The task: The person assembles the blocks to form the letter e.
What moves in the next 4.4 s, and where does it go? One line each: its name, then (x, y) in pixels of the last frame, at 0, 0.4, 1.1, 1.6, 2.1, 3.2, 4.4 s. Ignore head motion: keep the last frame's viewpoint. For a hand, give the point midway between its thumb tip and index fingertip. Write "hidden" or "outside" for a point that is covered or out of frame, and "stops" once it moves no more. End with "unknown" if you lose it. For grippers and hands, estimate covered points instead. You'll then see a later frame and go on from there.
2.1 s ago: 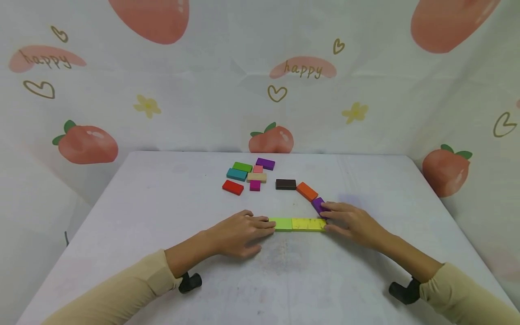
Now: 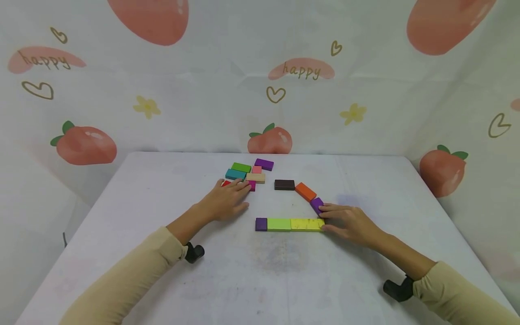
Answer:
red rectangular block: (228, 183) (222, 184) (225, 188) (227, 199) (240, 198) (258, 192) (266, 191)
small magenta square block: (252, 186) (244, 186) (239, 183) stops
left hand: (247, 198) (239, 196) (216, 196) (219, 208) (233, 208) (250, 204) (261, 202)

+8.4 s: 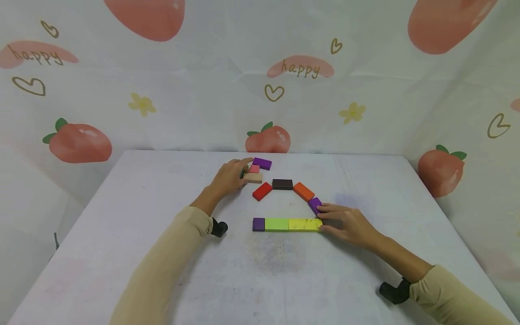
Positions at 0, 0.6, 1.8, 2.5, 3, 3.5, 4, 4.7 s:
natural wood rectangular block: (253, 178) (249, 174) (244, 209) (246, 212) (247, 214) (250, 212) stops
left hand: (248, 170) (243, 169) (241, 205) (241, 213) (244, 215) (247, 213) (249, 213) (250, 210)

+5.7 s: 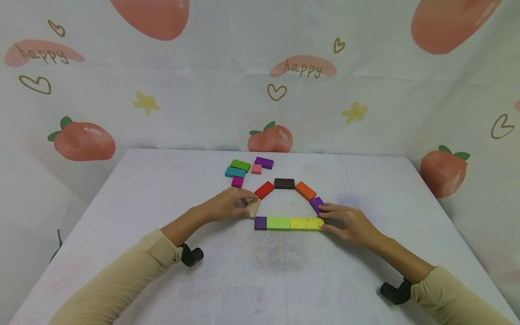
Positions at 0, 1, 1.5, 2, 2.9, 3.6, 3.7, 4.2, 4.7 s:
teal rectangular block: (235, 172) (235, 172) (235, 172) (234, 173) (218, 180) (215, 188) (215, 192) (220, 206) (227, 215)
left hand: (252, 209) (246, 189) (232, 169) (225, 172) (209, 175) (212, 183) (213, 186) (219, 199) (226, 209)

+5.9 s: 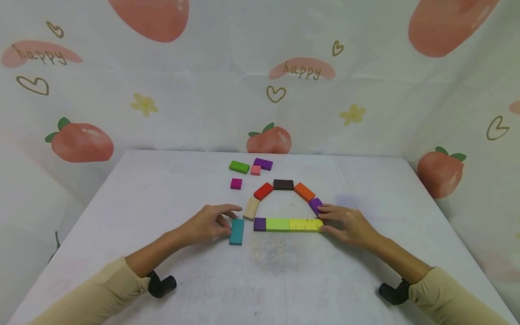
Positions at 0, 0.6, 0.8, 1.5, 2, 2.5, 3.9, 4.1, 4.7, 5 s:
teal rectangular block: (236, 232) (244, 234) stops
left hand: (235, 223) (241, 226) (244, 227) (246, 228) (246, 227) (248, 223) (255, 225) (252, 225) (251, 235) (250, 233)

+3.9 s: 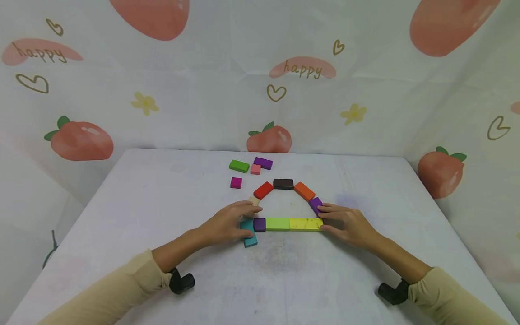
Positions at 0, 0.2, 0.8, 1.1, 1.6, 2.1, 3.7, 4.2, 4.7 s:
left hand: (255, 224) (252, 224) (251, 234) (250, 232) (250, 231) (249, 224) (231, 160) stops

